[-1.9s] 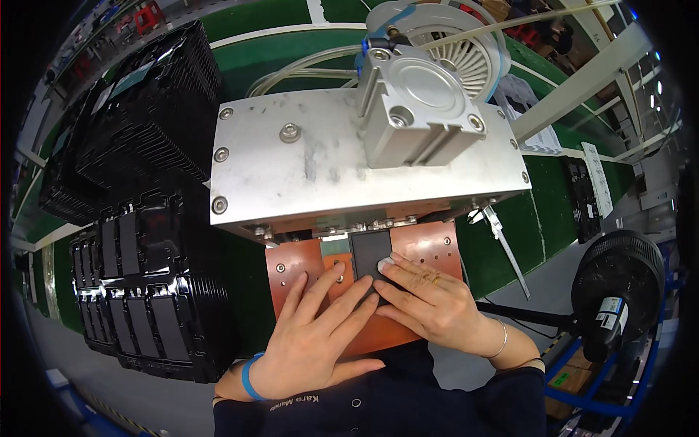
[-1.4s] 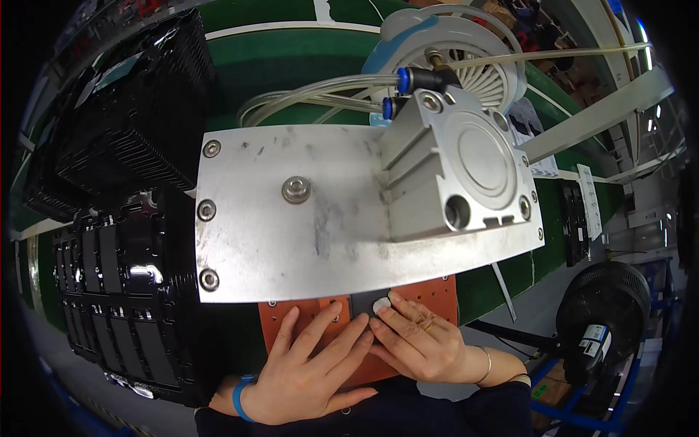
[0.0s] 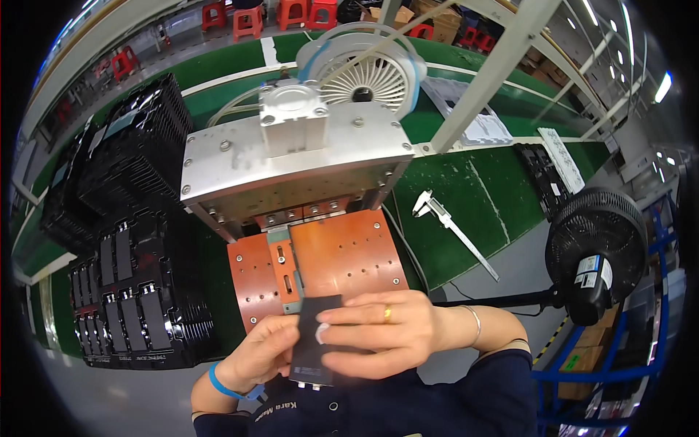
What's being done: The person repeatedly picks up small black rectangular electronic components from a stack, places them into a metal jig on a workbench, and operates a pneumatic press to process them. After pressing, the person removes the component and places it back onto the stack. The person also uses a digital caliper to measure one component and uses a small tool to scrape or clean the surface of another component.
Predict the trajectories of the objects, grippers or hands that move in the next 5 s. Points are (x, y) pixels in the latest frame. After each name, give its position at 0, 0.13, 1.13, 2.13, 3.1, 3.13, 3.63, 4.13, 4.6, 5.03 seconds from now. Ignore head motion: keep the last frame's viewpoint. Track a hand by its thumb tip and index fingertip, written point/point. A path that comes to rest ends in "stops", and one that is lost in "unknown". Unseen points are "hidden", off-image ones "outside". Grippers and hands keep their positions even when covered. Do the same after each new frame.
black rectangular battery cell: (317, 339) (303, 324) (265, 287) (264, 289) (262, 289) (262, 291) (141, 259) (143, 250) stops
digital caliper: (447, 221) (447, 221) (399, 243) (365, 250) (361, 258) (360, 259) (456, 209) (447, 213) (442, 218) (442, 218)
left hand: (298, 324)/(325, 330) (296, 324)/(309, 319) (275, 276)/(278, 273) (276, 278)/(283, 275) (275, 280)/(274, 277) (275, 281)/(274, 279) (143, 247)/(137, 224) (125, 243)/(123, 224) (135, 241)/(145, 219) (133, 251)/(115, 256)
right hand: (345, 345)/(339, 347) (363, 295)/(352, 289) (395, 265)/(408, 227) (362, 273)/(373, 235) (364, 280)/(372, 241) (365, 281)/(373, 241) (447, 212)/(456, 202) (438, 215)/(448, 202) outside outside

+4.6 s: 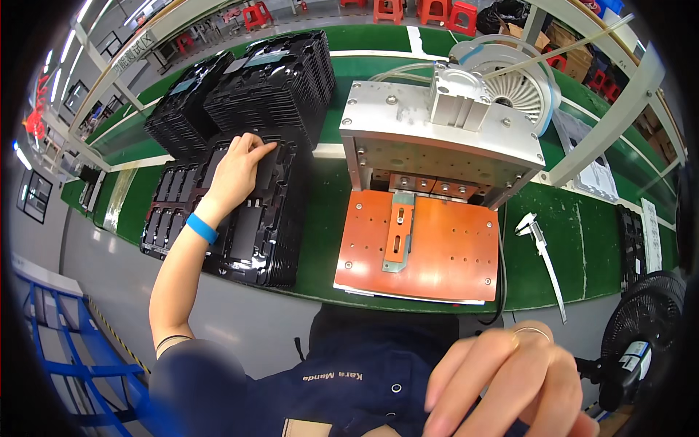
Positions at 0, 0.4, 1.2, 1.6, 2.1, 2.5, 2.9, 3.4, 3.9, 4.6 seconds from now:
black rectangular battery cell: (242, 161) (242, 161) (239, 162) (230, 175) (439, 252) (432, 254) (430, 261) (428, 258) (431, 236) (428, 259)
left hand: (258, 155)/(277, 140) (251, 163)/(228, 162) (254, 158)/(225, 166) (233, 179)/(235, 192) (401, 283)/(392, 254) (411, 325)/(426, 271) (408, 328)/(423, 281) (408, 332)/(421, 281) (407, 313)/(419, 256) (408, 314)/(420, 270)
right hand: outside outside (489, 428)/(466, 400) (449, 310)/(440, 302) (450, 250)/(451, 262) (449, 244)/(446, 228) (446, 248)/(437, 217) (443, 251)/(441, 222) (432, 277)/(438, 250) (432, 280)/(437, 259)

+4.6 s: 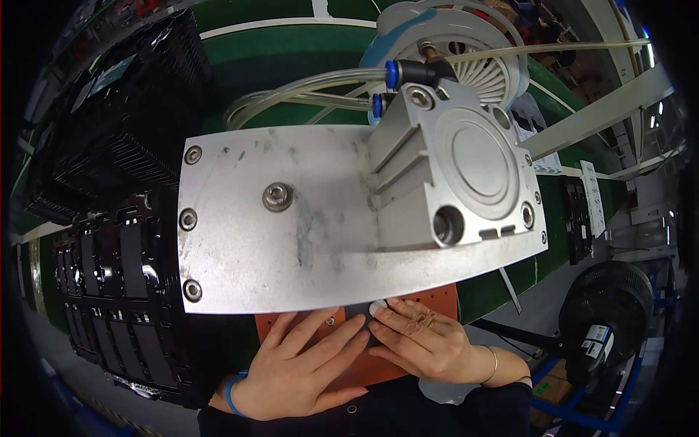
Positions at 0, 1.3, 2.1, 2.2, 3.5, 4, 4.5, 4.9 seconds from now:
black rectangular battery cell: (365, 318) (117, 280) (107, 263) stops
black rectangular battery cell: (126, 350) (126, 350) (126, 350) (128, 353) (370, 334) (370, 332) (368, 331) (364, 302)
left hand: (362, 391)/(361, 341) (111, 313)/(95, 286) (78, 230)/(76, 225) (78, 231)/(76, 226) (366, 394)/(364, 348) (367, 403)/(366, 351) (365, 402)/(363, 349) (365, 397)/(357, 327)
right hand: (376, 347)/(378, 326) (316, 387)/(288, 379) (151, 342)/(144, 335) (151, 344)/(143, 337) (396, 312)/(383, 306) (382, 303)/(369, 280) (385, 335)/(383, 308) (374, 344)/(378, 319)

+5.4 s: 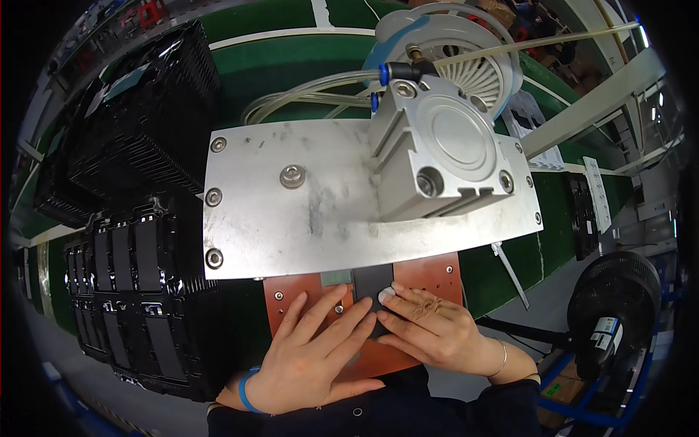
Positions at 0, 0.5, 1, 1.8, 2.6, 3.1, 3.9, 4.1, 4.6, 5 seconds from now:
black rectangular battery cell: (375, 295) (376, 296) (378, 343) (139, 342) stops
black rectangular battery cell: (165, 345) (165, 345) (165, 345) (165, 345) (178, 362) (405, 305) (379, 321) (379, 322) (376, 320) (372, 293)
black rectangular battery cell: (116, 338) (116, 338) (116, 338) hidden (118, 326) (127, 287) (153, 256) stops
left hand: (379, 382)/(364, 324) (375, 384)/(369, 326) (366, 358)/(352, 330) (131, 330)/(118, 315) (129, 329)/(112, 334) (128, 274)/(123, 302) (365, 387)/(366, 344) (368, 386)/(368, 340) (361, 397)/(359, 341) (377, 387)/(366, 322)
right hand: (386, 337)/(388, 314) (416, 310)/(423, 264) (396, 348)/(403, 298) (189, 321)/(178, 316) (204, 337)/(181, 328) (429, 300)/(415, 290) (383, 296)/(376, 276) (384, 297)/(373, 279) (385, 357)/(388, 331) (382, 334)/(385, 308)

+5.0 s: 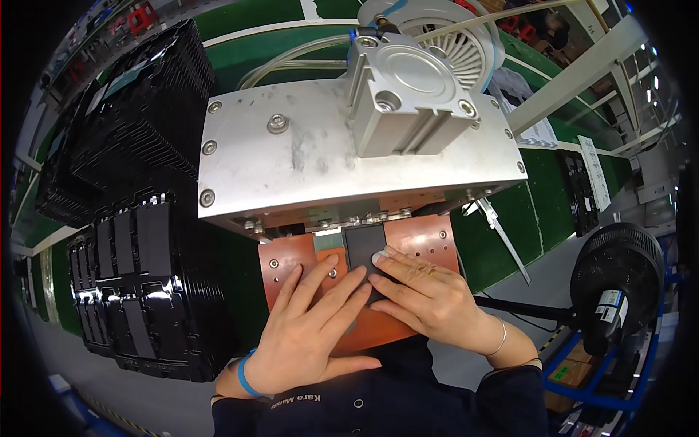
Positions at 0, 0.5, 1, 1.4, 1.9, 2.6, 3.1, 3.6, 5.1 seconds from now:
black rectangular battery cell: (367, 262) (370, 268) (369, 264) (345, 325) (126, 318) (118, 327) stops
black rectangular battery cell: (154, 235) (154, 235) (154, 235) (154, 235) (155, 239) (383, 286) (374, 291) (374, 293) (370, 272)
left hand: (376, 360)/(362, 292) (382, 357)/(361, 303) (370, 354)/(365, 299) (337, 359)/(295, 310) (116, 327)/(110, 315) (254, 397)/(238, 365) (377, 365)/(374, 313) (376, 366)/(371, 315) (375, 357)/(361, 306)
right hand: (379, 306)/(381, 278) (381, 309)/(381, 282) (398, 282)/(400, 236) (361, 352)/(373, 317) (181, 236)/(154, 224) (413, 302)/(391, 284) (388, 266)/(373, 251) (386, 270)/(367, 251) (392, 327)/(381, 288)

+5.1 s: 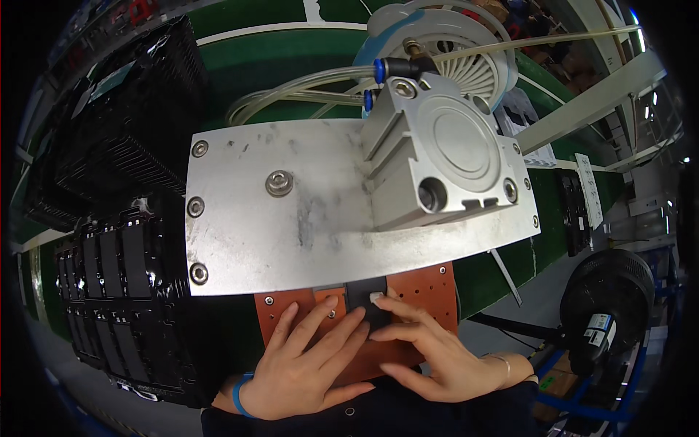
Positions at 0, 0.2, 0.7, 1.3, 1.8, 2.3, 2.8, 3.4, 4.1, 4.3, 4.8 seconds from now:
black rectangular battery cell: (368, 306) (369, 303) (384, 383) (299, 369) (311, 362) (309, 362) (310, 363) (309, 361) (308, 366) (262, 417) (159, 359)
digital caliper: (501, 268) (501, 268) (501, 268) (492, 247) (515, 271) (441, 329) (440, 327) (442, 341) (432, 328) (481, 294) (496, 235)
left hand: (370, 385)/(357, 336) (365, 388)/(361, 334) (336, 383)/(346, 369) (303, 340)/(300, 331) (316, 334)/(321, 323) (318, 336)/(320, 327) (317, 335)/(317, 330) (316, 333)/(310, 331) (327, 334)/(315, 338) (275, 382)/(265, 382) (194, 374)/(166, 342)
right hand: (388, 359)/(379, 324) (408, 327)/(409, 278) (408, 356)/(415, 339) (491, 257)/(499, 236) (503, 285)/(523, 256) (428, 323)/(453, 300) (423, 321)/(449, 295) (426, 332)/(452, 310) (422, 323)/(446, 295) (469, 295)/(494, 267) (492, 235)/(502, 226)

